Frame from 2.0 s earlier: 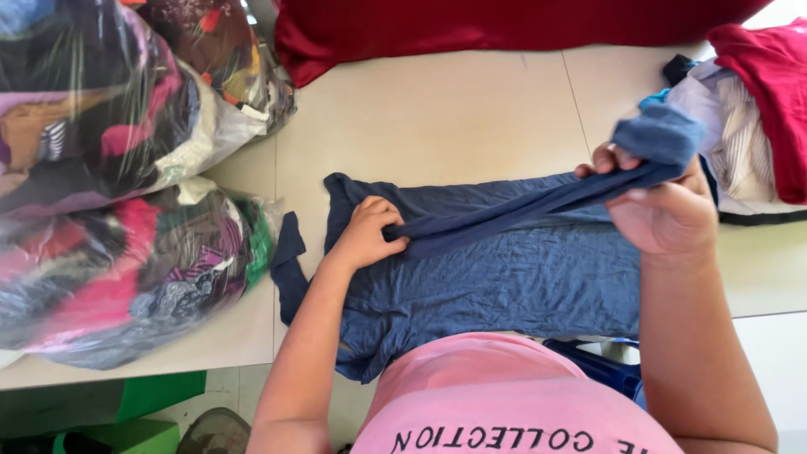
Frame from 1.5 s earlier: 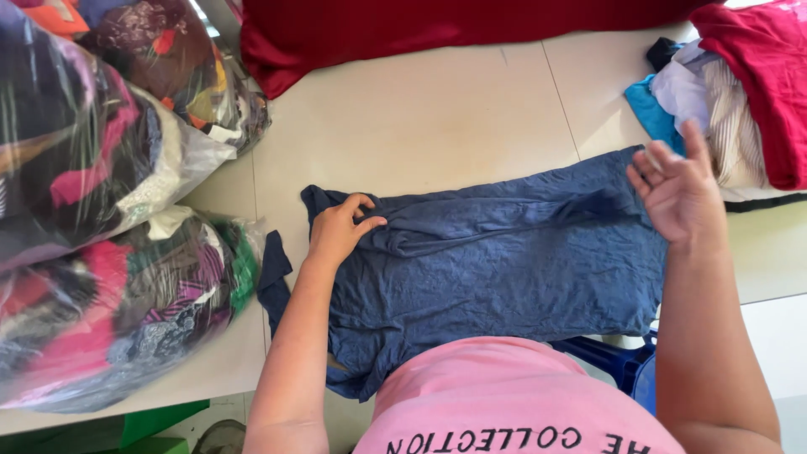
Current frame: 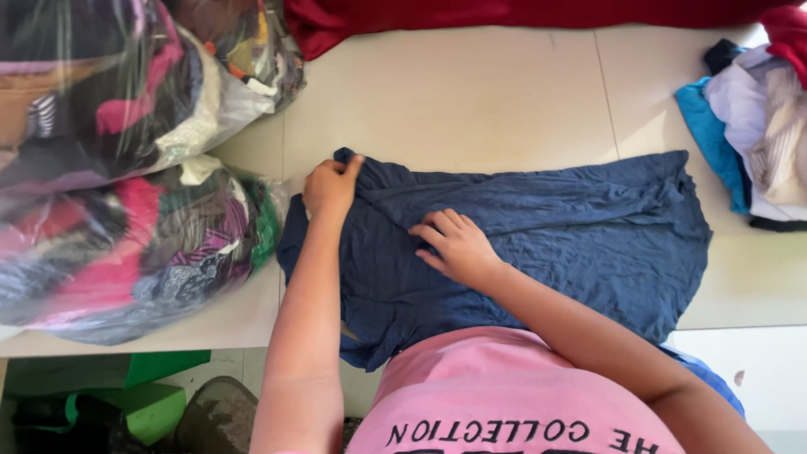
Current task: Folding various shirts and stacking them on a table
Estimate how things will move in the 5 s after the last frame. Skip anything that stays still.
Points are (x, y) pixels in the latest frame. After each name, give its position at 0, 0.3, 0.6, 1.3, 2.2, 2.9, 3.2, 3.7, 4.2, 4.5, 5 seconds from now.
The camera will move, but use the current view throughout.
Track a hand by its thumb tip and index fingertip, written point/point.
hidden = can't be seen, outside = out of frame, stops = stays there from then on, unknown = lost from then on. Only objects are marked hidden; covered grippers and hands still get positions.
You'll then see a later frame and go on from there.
navy blue long-sleeve shirt: (517, 246) (513, 248) (509, 246) (519, 255) (511, 247) (536, 241) (521, 228) (539, 226) (515, 230) (513, 225) (530, 251)
left hand: (355, 159)/(344, 170) (336, 180)/(327, 180) (322, 194)/(310, 173) (472, 357)/(465, 320) (369, 340)/(375, 319) (394, 241)/(385, 238) (405, 205)/(395, 202) (487, 229)/(488, 193) (423, 225)/(432, 206) (344, 253)/(327, 247) (378, 236)/(370, 202)
right hand: (421, 250)/(418, 232) (425, 236)/(419, 225) (421, 244)/(415, 235) (579, 345)/(580, 318) (623, 318)/(617, 301) (712, 246)/(692, 243) (682, 198)/(671, 201) (614, 210)/(614, 177) (591, 213)/(595, 176) (496, 262)/(482, 238) (409, 300)/(403, 227)

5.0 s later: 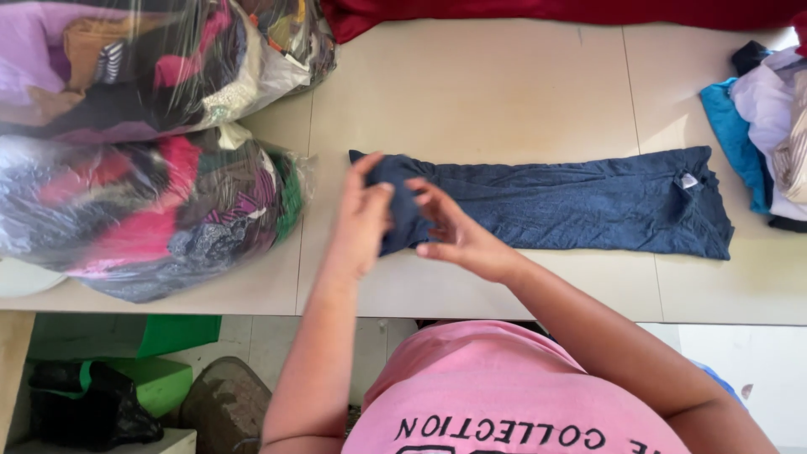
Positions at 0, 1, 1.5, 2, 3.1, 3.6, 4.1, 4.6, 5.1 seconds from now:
navy blue long-sleeve shirt: (536, 206) (532, 190) (531, 191) (531, 190) (536, 186) (545, 184) (543, 194) (544, 205) (541, 214)
left hand: (390, 186)/(385, 154) (399, 199)/(400, 188) (419, 180)/(419, 170) (410, 159)/(409, 155) (408, 154)/(409, 152) (428, 199)/(434, 190) (413, 214)/(432, 205) (519, 207)/(531, 195) (494, 221)/(483, 180)
right hand: (417, 248)/(415, 182) (614, 178)/(630, 158) (592, 198)/(601, 184) (578, 191)/(582, 183) (610, 173)/(615, 155) (667, 191)/(660, 174) (654, 227)/(653, 208) (691, 197)/(698, 199) (654, 213)/(706, 194)

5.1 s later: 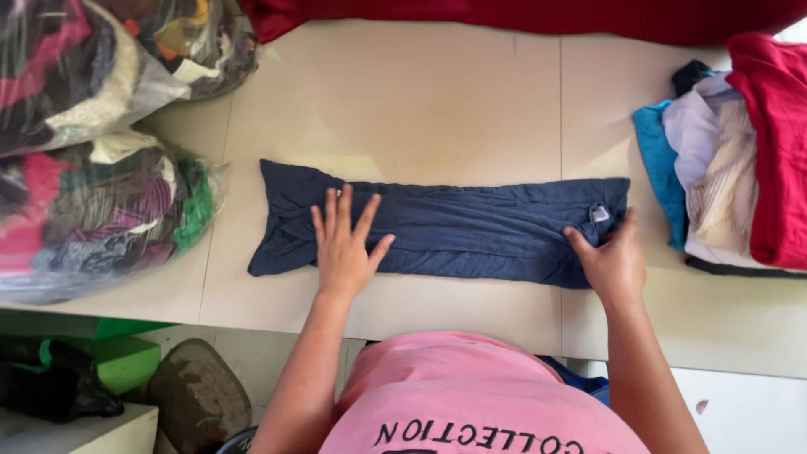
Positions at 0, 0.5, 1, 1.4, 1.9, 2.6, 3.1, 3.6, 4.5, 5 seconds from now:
navy blue long-sleeve shirt: (448, 231) (462, 239) (397, 214) (384, 206) (386, 206) (473, 273) (668, 298) (714, 309) outside outside
left hand: (393, 238)/(377, 198) (406, 239)/(382, 190) (300, 190)/(340, 167) (338, 209)/(335, 191) (339, 267)/(356, 215) (382, 221)/(389, 202) (464, 210)/(476, 217) (552, 229)/(602, 244) (752, 58)/(723, 71) (713, 112)/(667, 85)
right hand: (570, 232)/(630, 213) (629, 257)/(608, 234) (434, 238)/(457, 148) (423, 261)/(406, 219) (476, 265)/(444, 242) (526, 271)/(514, 269) (754, 307)/(702, 278) outside/(795, 343) outside outside

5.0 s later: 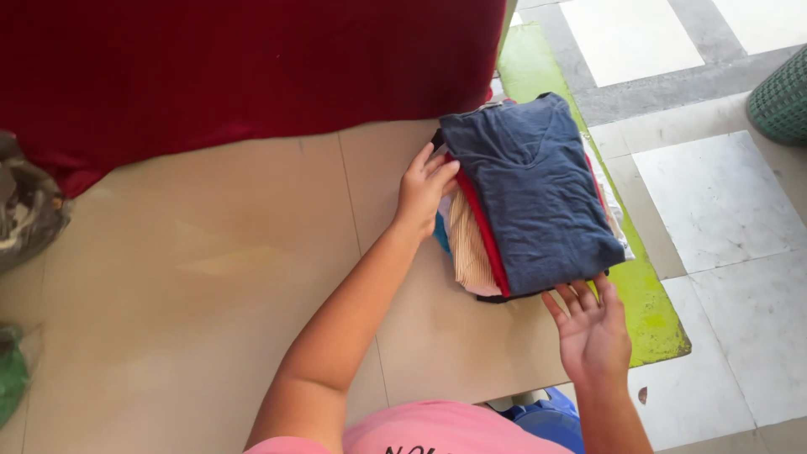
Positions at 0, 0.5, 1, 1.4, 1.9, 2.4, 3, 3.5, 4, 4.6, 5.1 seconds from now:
navy blue long-sleeve shirt: (532, 192) (557, 165) stops
left hand: (453, 166)/(431, 148) (305, 316)/(288, 284) (190, 452)/(176, 429) outside outside outside outside outside outside outside outside
right hand: (607, 283)/(591, 268) (426, 330)/(418, 299) (297, 414)/(286, 394) outside outside outside outside outside outside (201, 419)/(171, 413) (230, 347)/(212, 337)

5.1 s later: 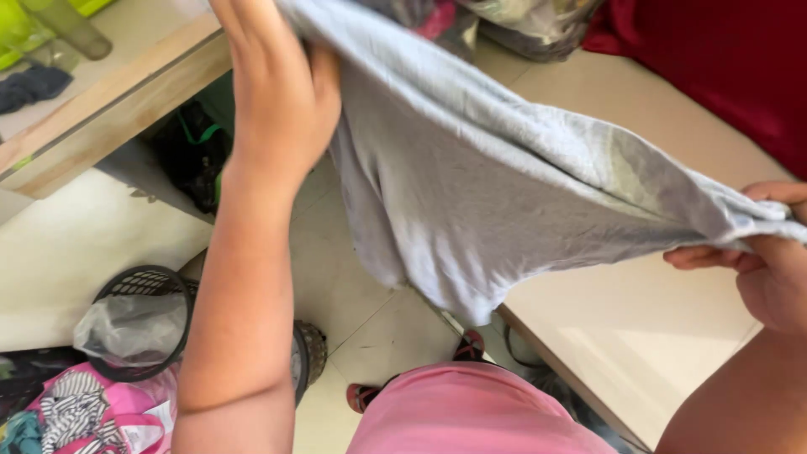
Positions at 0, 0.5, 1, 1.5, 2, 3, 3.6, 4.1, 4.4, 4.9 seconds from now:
light grey long-sleeve shirt: (492, 189) (627, 239) (592, 257) (580, 217) (575, 222) (603, 234) (642, 259) (757, 182) (633, 210) (624, 226)
left hand: (306, 36)/outside (698, 76)/(768, 23) (531, 236)/(537, 180) (538, 184)/(556, 133) (527, 278)/(554, 232) (470, 163)/(500, 134) (659, 64)/(669, 77) (607, 37)/(674, 4) (478, 225)/(496, 200) (502, 209)/(523, 191)
right hand: (731, 219)/(742, 199) (743, 319)/(756, 328) (568, 236)/(544, 218) (556, 197)/(523, 196) (590, 298)/(597, 290) outside outside outside (711, 388)/(718, 371) (768, 379)/(769, 356)

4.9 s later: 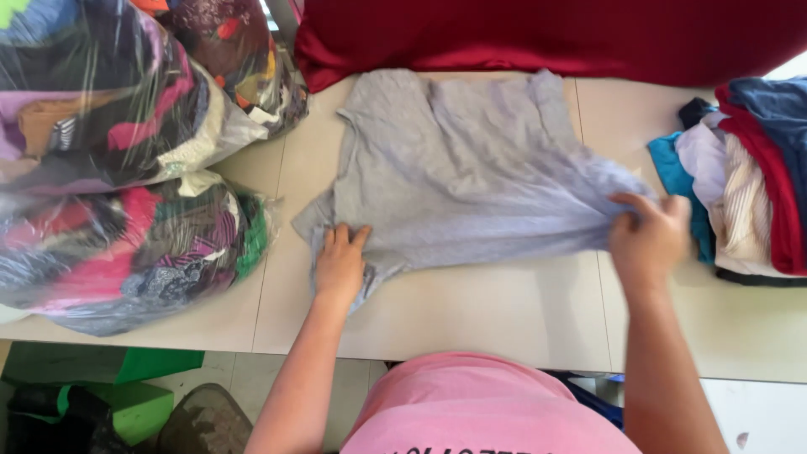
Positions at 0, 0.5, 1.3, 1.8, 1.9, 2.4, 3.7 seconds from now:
light grey long-sleeve shirt: (460, 177) (486, 240) (494, 230) (503, 232) (499, 241) (471, 230) (484, 229)
left hand: (364, 259)/(365, 232) (336, 233)/(338, 229) (355, 199)/(357, 208) (313, 134)/(283, 109) (351, 178)/(326, 156) (370, 217)/(363, 190) (427, 293)/(404, 233)
right hand: (626, 214)/(612, 199) (560, 226)/(559, 213) (408, 258)/(406, 251) (453, 253)/(440, 243) (491, 219)/(479, 207) (533, 151)/(534, 130) (571, 280)/(601, 256)

